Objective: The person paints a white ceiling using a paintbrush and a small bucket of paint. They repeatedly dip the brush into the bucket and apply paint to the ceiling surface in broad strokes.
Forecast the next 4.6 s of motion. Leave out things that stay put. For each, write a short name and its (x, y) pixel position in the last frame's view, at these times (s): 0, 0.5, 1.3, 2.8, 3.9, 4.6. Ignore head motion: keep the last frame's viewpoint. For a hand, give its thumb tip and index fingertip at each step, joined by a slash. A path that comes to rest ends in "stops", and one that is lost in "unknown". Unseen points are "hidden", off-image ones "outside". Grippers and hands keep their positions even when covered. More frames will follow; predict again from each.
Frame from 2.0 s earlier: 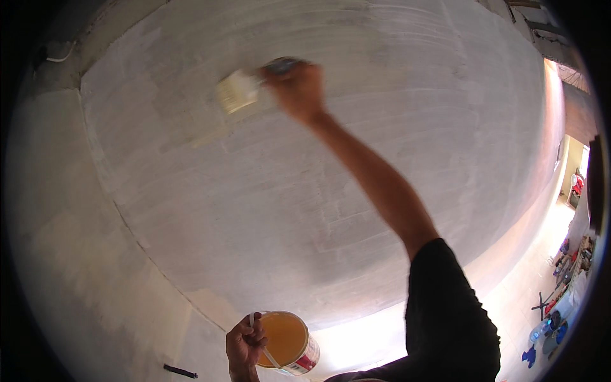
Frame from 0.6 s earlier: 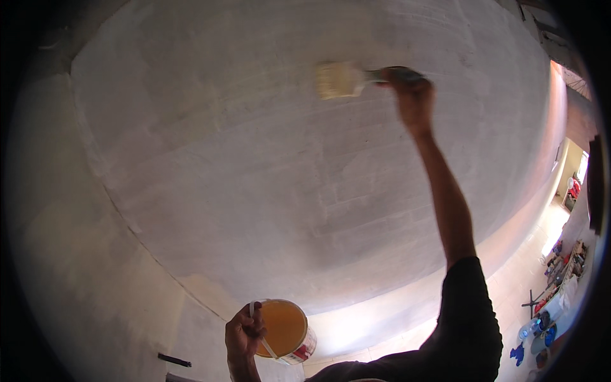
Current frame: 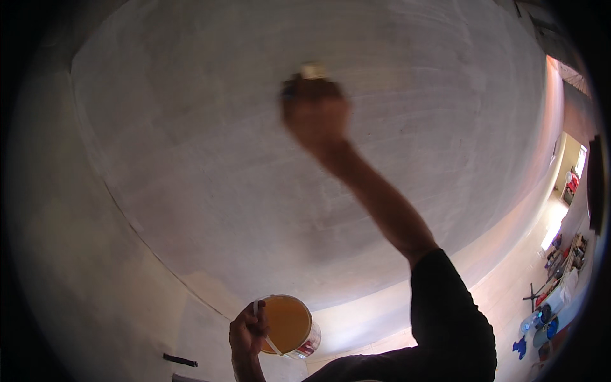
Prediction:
wide flat paintbrush: (309, 76) (177, 127) (424, 152) (297, 319) stops
left hand: (252, 317)/(263, 305) (251, 315)/(262, 302) (257, 318)/(267, 301) (263, 319)/(282, 307) (273, 310)/(285, 302) (266, 311)/(281, 304)
right hand: (293, 90)/(299, 90) (173, 134)/(181, 134) (458, 148)/(447, 152) (295, 321)/(304, 320) (295, 328)/(297, 317) (292, 325)/(297, 317)

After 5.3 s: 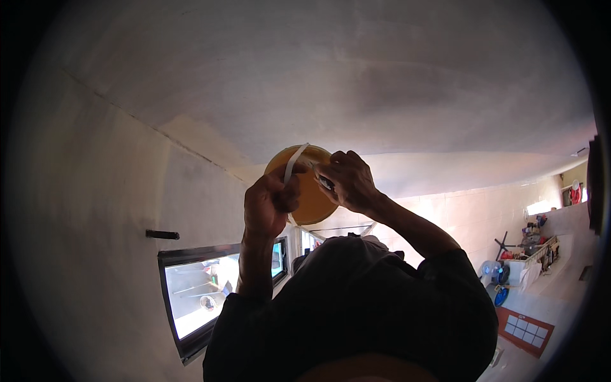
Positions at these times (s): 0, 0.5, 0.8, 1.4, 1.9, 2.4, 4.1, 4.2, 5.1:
wide flat paintbrush: (320, 176) (312, 178) (314, 171) (309, 179) (313, 174) (308, 175) (308, 178) (308, 177) (308, 169)
left hand: (277, 181)/(303, 169) (271, 164)/(298, 155) (268, 172)/(298, 159) (267, 164)/(300, 155) (258, 171)/(293, 162) (267, 160)/(298, 155) (259, 170)/(289, 164) (258, 171)/(288, 164) (253, 165)/(285, 155)
right hand: (322, 181)/(318, 170) (308, 191)/(309, 181) (313, 181)/(313, 167) (303, 191)/(304, 184) (313, 179)/(314, 171) (302, 188)/(305, 178) (304, 188)/(303, 179) (306, 184)/(306, 173) (303, 173)/(302, 161)

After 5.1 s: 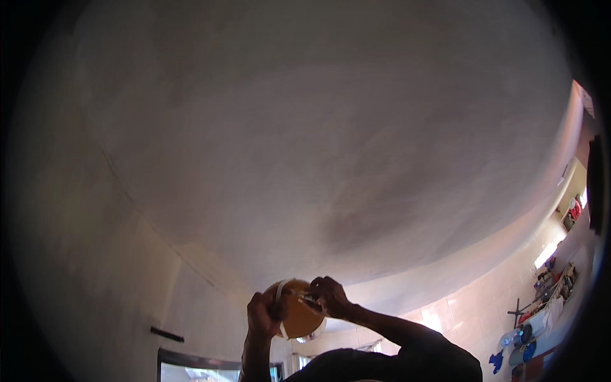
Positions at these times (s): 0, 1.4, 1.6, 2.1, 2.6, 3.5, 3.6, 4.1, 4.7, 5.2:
wide flat paintbrush: (307, 299) (327, 279) (343, 203) (199, 109) (421, 88) (216, 100) (259, 86) (478, 109) (192, 122) (418, 108)
small paint bucket: (296, 309) (290, 306) (286, 309) (275, 324) (285, 314) stops
left hand: (263, 294)/(289, 288) (255, 286)/(278, 285) (257, 294)/(276, 291) (243, 306)/(261, 303) (251, 298)/(270, 297) stops
right hand: (304, 303)/(303, 293) (347, 267)/(344, 266) (372, 195)/(367, 196) (213, 105)/(217, 103) (451, 92)/(446, 92) (221, 96)/(226, 91) (275, 80)/(279, 76) (501, 120)/(497, 116) (199, 118)/(202, 113) (444, 113)/(440, 111)

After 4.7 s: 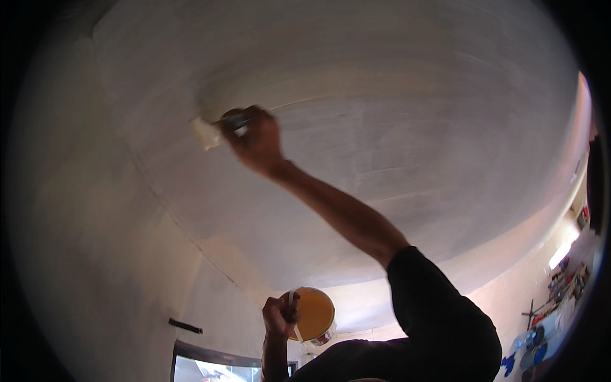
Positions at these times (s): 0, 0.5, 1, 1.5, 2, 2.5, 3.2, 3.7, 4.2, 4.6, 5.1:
wide flat paintbrush: (218, 127) (433, 108) (345, 116) (271, 127) (470, 130) (370, 130) (302, 135) (436, 137) (242, 149) (255, 151) (457, 148)
right hand: (225, 123)/(228, 118) (458, 112)/(454, 111) (372, 116)/(368, 117) (285, 123)/(287, 118) (488, 129)/(486, 130) (353, 140)/(362, 133) (308, 133)/(311, 124) (433, 142)/(441, 139) (229, 169)/(234, 161) (265, 154)/(267, 143) (475, 154)/(471, 153)

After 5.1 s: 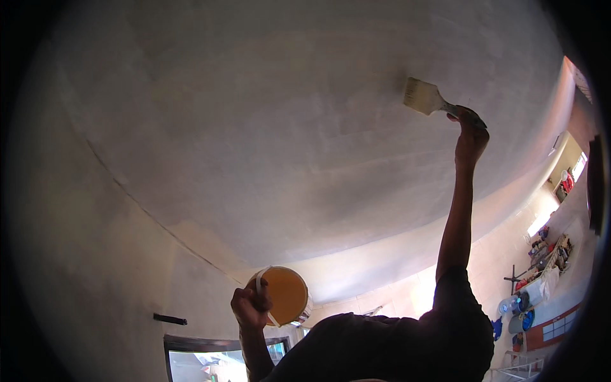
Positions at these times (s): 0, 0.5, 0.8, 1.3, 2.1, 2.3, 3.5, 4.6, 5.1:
wide flat paintbrush: (439, 102) (314, 255) (290, 280) (293, 288) (297, 283) (295, 275) (293, 282) (300, 280) (301, 274)
small paint bucket: (281, 296) (276, 295) (276, 295) (280, 297) (278, 292) (278, 290) (290, 289) (285, 284) (286, 284)
left hand: (243, 289)/(265, 278) (246, 285)/(268, 278) (253, 286)/(272, 282) (260, 287)/(280, 282) (256, 283)/(279, 278) (252, 277)/(276, 272) (256, 269)/(277, 267) (258, 272)/(283, 269) (258, 271)/(284, 269)
right hand: (461, 109)/(455, 108) (332, 245)/(330, 246) (291, 283)/(295, 281) (295, 290)/(300, 288) (299, 285)/(297, 279) (294, 281)/(293, 274) (289, 289)/(288, 282) (300, 285)/(297, 277) (301, 281)/(299, 273)

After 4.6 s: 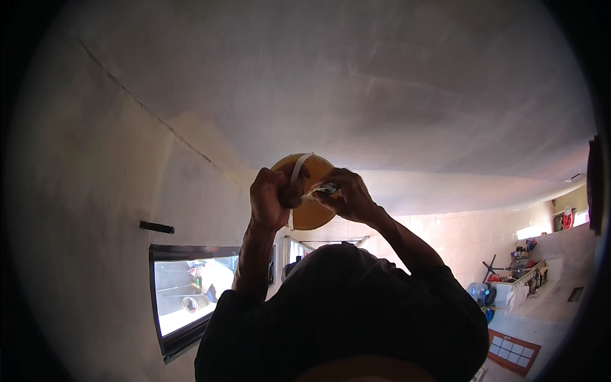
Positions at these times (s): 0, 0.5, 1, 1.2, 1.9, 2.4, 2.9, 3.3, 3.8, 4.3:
wide flat paintbrush: (320, 190) (323, 183) (321, 182) (319, 183) (321, 178) (313, 188) (314, 186) (337, 166) outside (505, 52)
small paint bucket: (305, 192) (307, 192) (305, 194) (305, 192) (305, 192) (302, 195) (301, 188) (297, 195) (276, 208) (283, 198)
left hand: (274, 169)/(306, 172) (275, 169)/(307, 171) (271, 172)/(303, 174) (273, 172)/(305, 174) (270, 169)/(303, 173) (269, 164)/(302, 167) (266, 163)/(296, 166) (250, 168)/(281, 168) (235, 183)/(260, 180) (236, 177)/(262, 176)
right hand: (318, 197)/(317, 185) (320, 191)/(320, 181) (320, 190)/(321, 178) (320, 190)/(321, 179) (320, 187)/(321, 176) (309, 197)/(309, 186) (309, 196)/(310, 188) (356, 160)/(353, 156) outside (523, 73)/(518, 69)

